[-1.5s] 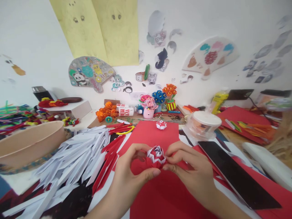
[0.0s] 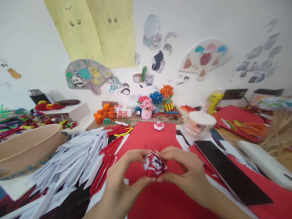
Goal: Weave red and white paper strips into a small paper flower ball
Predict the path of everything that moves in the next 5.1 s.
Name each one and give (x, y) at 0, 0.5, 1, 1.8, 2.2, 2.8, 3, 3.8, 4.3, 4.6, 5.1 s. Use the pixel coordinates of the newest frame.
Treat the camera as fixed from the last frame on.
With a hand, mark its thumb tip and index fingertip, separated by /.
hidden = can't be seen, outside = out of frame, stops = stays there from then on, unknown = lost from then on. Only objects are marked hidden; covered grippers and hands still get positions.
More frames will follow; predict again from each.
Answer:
red and white woven paper flower ball: (154, 165) (154, 160) (152, 161) (152, 158) (152, 158) (153, 156) (152, 154) (149, 149) (149, 153) (150, 155) (146, 153)
left hand: (156, 175)/(146, 166) (154, 174)/(145, 164) (155, 170)/(143, 164) (155, 167)/(149, 153) (155, 168)/(149, 149) (153, 164)/(150, 152) (152, 163)/(149, 147) (151, 160)/(147, 143) (142, 154)/(145, 143) (153, 169)/(150, 163) (149, 167)/(154, 164)
right hand: (156, 181)/(158, 165) (158, 173)/(155, 153) (157, 170)/(146, 153) (152, 169)/(152, 169) (157, 170)/(148, 154) (156, 166)/(147, 153) (163, 163)/(147, 154) (161, 151)/(159, 141) (159, 157)/(155, 160) (159, 160)/(153, 162) (159, 161)/(152, 160)

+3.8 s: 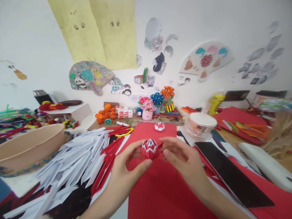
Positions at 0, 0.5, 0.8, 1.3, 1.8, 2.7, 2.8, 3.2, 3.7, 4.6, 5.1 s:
red and white woven paper flower ball: (150, 149) (150, 153) (151, 155) (147, 153) (152, 155) (151, 155) (151, 156) (151, 154) (151, 156) (154, 162) (153, 161)
left hand: (152, 160)/(148, 143) (143, 155)/(146, 143) (154, 169)/(151, 163) (150, 167)/(155, 164) (153, 174)/(158, 168) (153, 174)/(154, 172) (152, 172)/(153, 173) (150, 168)/(152, 170) (150, 165)/(151, 170) (152, 156)/(151, 162) (150, 157)/(150, 162)
right hand: (161, 151)/(159, 141) (160, 157)/(156, 160) (160, 160)/(154, 162) (160, 161)/(153, 161) (160, 164)/(157, 165) (161, 167)/(158, 174) (163, 166)/(157, 172) (161, 161)/(157, 164) (159, 163)/(157, 169) (157, 159)/(160, 163) (156, 157)/(158, 162)

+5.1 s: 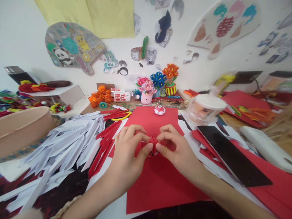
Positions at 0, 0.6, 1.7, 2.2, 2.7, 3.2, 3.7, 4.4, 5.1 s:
red and white woven paper flower ball: (152, 147) (155, 149) (154, 147) (158, 146) (158, 145) (161, 148) (163, 153) (162, 156) (160, 153)
left hand: (148, 142)/(149, 147) (154, 145)/(154, 149) (154, 145)/(154, 151) (151, 141)/(153, 148) (150, 139)/(152, 147) (141, 159)/(156, 152) (149, 173)/(161, 166) (153, 183)/(154, 170) (152, 144)/(145, 155)
right hand: (155, 142)/(157, 147) (158, 143)/(160, 148) (157, 140)/(159, 148) (153, 151)/(155, 140) (150, 157)/(153, 137) (152, 158)/(153, 146) (152, 164)/(155, 159) (152, 169)/(151, 160) (151, 168)/(148, 149)

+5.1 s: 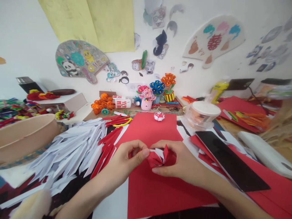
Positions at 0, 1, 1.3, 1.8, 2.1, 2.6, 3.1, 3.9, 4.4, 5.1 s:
red and white woven paper flower ball: (159, 157) (155, 145) (159, 145) (158, 147) (160, 147) (158, 148) (155, 150) (154, 143) stops
left hand: (152, 148)/(146, 160) (146, 153)/(152, 154) (152, 161)/(160, 147) (151, 155)/(158, 157) (149, 155)/(156, 156) (150, 151)/(154, 156) (150, 145)/(148, 153) (150, 151)/(148, 140) (148, 155)/(152, 153) (149, 156)/(153, 158)
right hand: (151, 172)/(149, 153) (160, 145)/(150, 132) (159, 139)/(153, 134) (157, 145)/(149, 139) (152, 147)/(151, 147) (152, 145)/(150, 152) (153, 142)/(153, 155) (154, 151)/(149, 143) (153, 153)/(150, 138) (155, 152)/(157, 136)

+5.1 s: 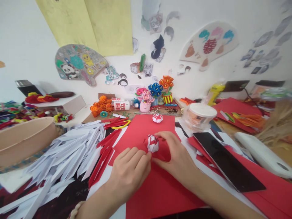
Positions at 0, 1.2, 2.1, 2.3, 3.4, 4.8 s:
red and white woven paper flower ball: (152, 144) (148, 145) (144, 135) (145, 137) (147, 138) (147, 150)
left hand: (148, 158)/(151, 160) (147, 158)/(151, 161) (144, 143)/(145, 147) (146, 145)/(145, 148) (146, 134)/(145, 137) (149, 139)/(148, 145)
right hand: (153, 154)/(155, 138) (159, 155)/(159, 167) (153, 140)/(153, 149) (152, 142)/(152, 150) (152, 135)/(152, 139) (149, 140)/(153, 147)

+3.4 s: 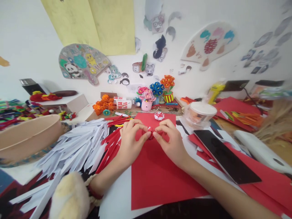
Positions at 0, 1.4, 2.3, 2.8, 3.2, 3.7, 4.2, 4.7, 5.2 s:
red and white woven paper flower ball: (150, 134) (150, 145) (152, 140) (152, 140) (152, 142) (153, 140) (155, 142) stops
left hand: (149, 131)/(148, 133) (152, 135)/(151, 140) (151, 136)/(151, 141) (149, 135)/(147, 141) (149, 136)/(147, 141) (149, 136)/(149, 139) (151, 140)/(149, 142) (152, 141)/(150, 145) (151, 140)/(150, 145)
right hand: (155, 132)/(155, 135) (152, 136)/(156, 143) (149, 145)/(150, 130) (148, 148)/(146, 135) (146, 150)/(145, 139) (147, 149)/(143, 134) (148, 150)/(147, 147) (148, 151)/(148, 150) (148, 151)/(144, 144)

